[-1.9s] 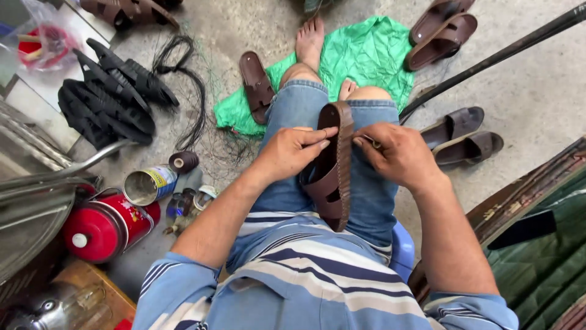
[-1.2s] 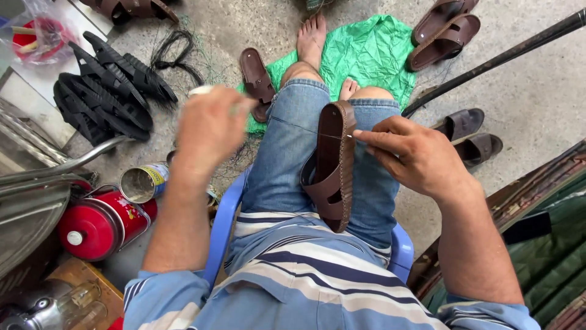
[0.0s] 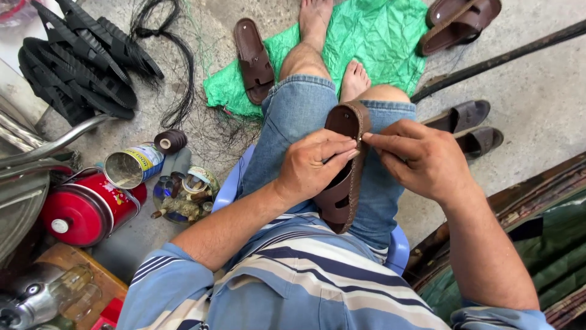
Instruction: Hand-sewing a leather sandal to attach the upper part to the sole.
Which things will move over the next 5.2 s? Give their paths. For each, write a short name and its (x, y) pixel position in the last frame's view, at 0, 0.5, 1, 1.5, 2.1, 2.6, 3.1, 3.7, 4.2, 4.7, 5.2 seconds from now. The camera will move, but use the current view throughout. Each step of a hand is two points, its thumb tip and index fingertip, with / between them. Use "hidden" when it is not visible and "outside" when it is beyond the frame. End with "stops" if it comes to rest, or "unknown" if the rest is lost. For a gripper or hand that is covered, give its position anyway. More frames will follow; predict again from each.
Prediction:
brown leather sandal: (346, 171) (352, 176) (350, 175) (349, 178) (344, 176) (354, 186) (344, 180) (342, 178) (347, 178) (343, 177) (349, 182)
brass-handled sewing awl: (365, 139) (373, 142) (426, 149) (404, 160) (486, 149) (396, 150) (396, 156) (370, 147) (369, 143) (364, 141) (370, 143)
thin dark sewing thread: hidden hidden (391, 145) (390, 142) (389, 139) (344, 152) (327, 144) (312, 136) hidden hidden hidden
left hand: (354, 151)/(358, 141) (353, 153)/(362, 148) (356, 142)/(379, 126) (342, 161)/(358, 120) (335, 143)/(338, 131) (312, 167)/(321, 175) (342, 153)/(350, 133) (254, 113)/(274, 95) (354, 156)/(354, 147) (355, 153)/(356, 145) (351, 161)/(359, 154)
right hand: (380, 150)/(365, 139) (379, 160)/(370, 145) (438, 166)/(414, 138) (381, 158)/(379, 156) (526, 91)/(518, 109) (378, 146)/(378, 138) (377, 156)/(385, 154) (394, 161)/(368, 144) (395, 157)/(367, 140) (381, 153)/(366, 139) (376, 155)/(367, 138)

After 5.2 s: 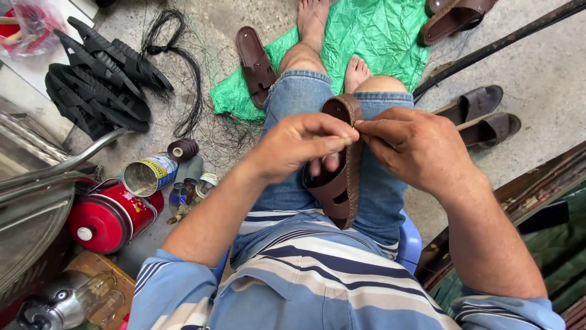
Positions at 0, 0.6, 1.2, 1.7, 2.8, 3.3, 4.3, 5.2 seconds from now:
brown leather sandal: (341, 165) (343, 164) (343, 166) (339, 167) (341, 168) (348, 169) (342, 159) (363, 155)
brass-handled sewing awl: (362, 127) (405, 142) (403, 139) (481, 126) (398, 136) (390, 181) (367, 147) (387, 140)
thin dark sewing thread: hidden (376, 129) (380, 124) (383, 119) hidden hidden (337, 151) hidden
left hand: (341, 144)/(349, 137) (345, 128)/(368, 110) (330, 156)/(342, 112) (318, 108)/(328, 115) (336, 142)/(344, 116) (347, 176)/(345, 142) (324, 163)/(325, 140) (369, 146)/(374, 139)
right hand: (368, 138)/(359, 122) (393, 155)/(387, 111) (377, 139)/(382, 152) (502, 70)/(502, 96) (374, 135)/(368, 122) (369, 165)/(367, 153) (380, 160)/(369, 149) (406, 152)/(390, 143)

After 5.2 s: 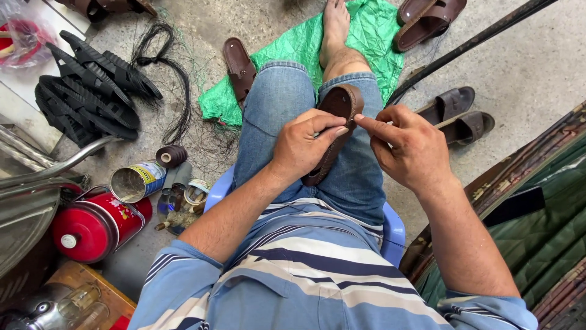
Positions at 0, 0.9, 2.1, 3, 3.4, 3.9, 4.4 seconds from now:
brown leather sandal: (338, 138) (333, 133) (328, 134) (317, 136) (317, 134) (308, 134) (311, 131)
brass-handled sewing awl: (357, 121) (357, 119) (383, 137) (361, 132) (350, 130) (330, 125) (327, 122)
thin dark sewing thread: hidden (334, 126) hidden (273, 111) hidden hidden hidden
left hand: (342, 128)/(346, 121) (313, 134)/(316, 131) (330, 142)/(340, 103) (115, 93)/(81, 83) (324, 145)/(308, 93) (311, 140)/(299, 100) (312, 140)/(303, 104)
right hand: (375, 131)/(360, 123) (364, 130)/(359, 122) (358, 134)/(358, 126) (443, 133)/(433, 109) (351, 137)/(344, 125) (337, 132)/(325, 121) (335, 126)/(324, 121)

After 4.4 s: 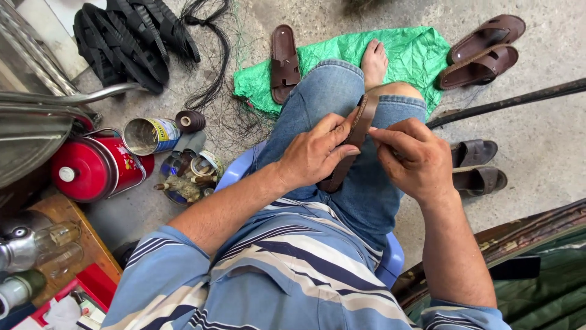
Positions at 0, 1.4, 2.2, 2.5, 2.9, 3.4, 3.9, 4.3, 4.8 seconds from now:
brown leather sandal: (353, 139) (349, 138) (345, 144) (344, 143) (345, 143) (349, 151) (350, 153) (352, 153) (346, 142)
brass-handled sewing awl: (375, 135) (367, 135) (364, 134) (362, 133) (364, 131) (367, 142) (370, 143) (373, 141) (364, 136)
thin dark sewing thread: hidden hidden (321, 135) (339, 136) (339, 122) hidden hidden hidden hidden
left hand: (355, 148)/(359, 110) (351, 148)/(352, 118) (302, 142)/(307, 138) (328, 144)/(332, 140) (335, 126)/(332, 104) (332, 140)/(379, 120) (335, 140)/(382, 123) (341, 144)/(382, 124) (356, 151)/(373, 116)
right hand: (380, 142)/(373, 134) (365, 134)/(376, 133) (364, 141)/(367, 125) (362, 139)/(363, 124) (362, 136)/(365, 124) (366, 150)/(361, 138) (378, 162)/(367, 135) (384, 161)/(371, 138) (382, 158)/(365, 132)

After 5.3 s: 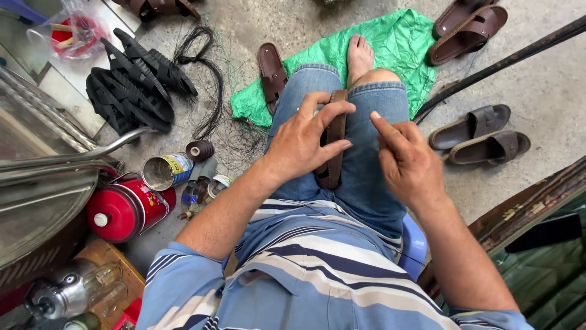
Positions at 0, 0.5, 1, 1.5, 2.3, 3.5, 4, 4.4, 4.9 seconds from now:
brass-handled sewing awl: (360, 132) (375, 133) outside (404, 145) (368, 131) (348, 125) (348, 125) (346, 124) (344, 124)
left hand: (347, 146)/(351, 108) (349, 145)/(335, 95) (339, 141)/(329, 100) (324, 179)/(323, 177) (344, 144)/(334, 111) (334, 137)/(329, 115) stops
right hand: (385, 146)/(375, 116) (375, 124)/(355, 123) (581, 148)/(575, 152) (383, 141)/(390, 117) (376, 137)/(365, 128) (350, 126)/(343, 120) (354, 130)/(345, 124) (360, 132)/(345, 125) (345, 126)/(340, 121)

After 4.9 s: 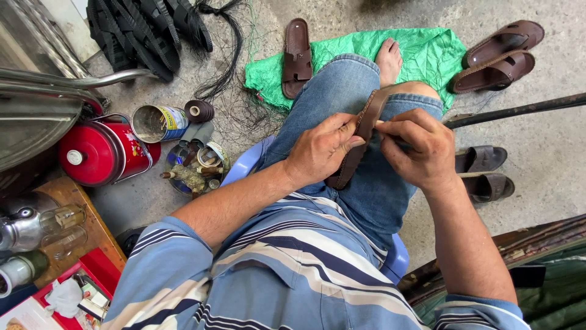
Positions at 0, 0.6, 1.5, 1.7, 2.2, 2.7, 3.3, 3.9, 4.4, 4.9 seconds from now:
brown leather sandal: (361, 138) (361, 138) (357, 142) (357, 141) (361, 148) (365, 138) (355, 136) (391, 147) (399, 152) (401, 149)
brass-handled sewing awl: (380, 129) (384, 132) (374, 131) (373, 130) (379, 136) hidden hidden (437, 158) stops
left hand: (363, 138)/(365, 117) (362, 141)/(365, 120) (341, 118)/(344, 106) (350, 128)/(351, 119) (343, 135)/(393, 118) (378, 147)/(389, 113) (369, 142)/(375, 106) (403, 156)/(420, 117) (407, 162)/(427, 123) (413, 158)/(437, 128)
right hand: (380, 131)/(378, 125) (377, 131)/(379, 123) (372, 137)/(373, 129) (371, 137)/(372, 128) (387, 152)/(379, 134) (413, 151)/(414, 122) (541, 184)/(500, 184) (426, 171)/(438, 153) (439, 167)/(435, 156) (447, 170)/(437, 154)

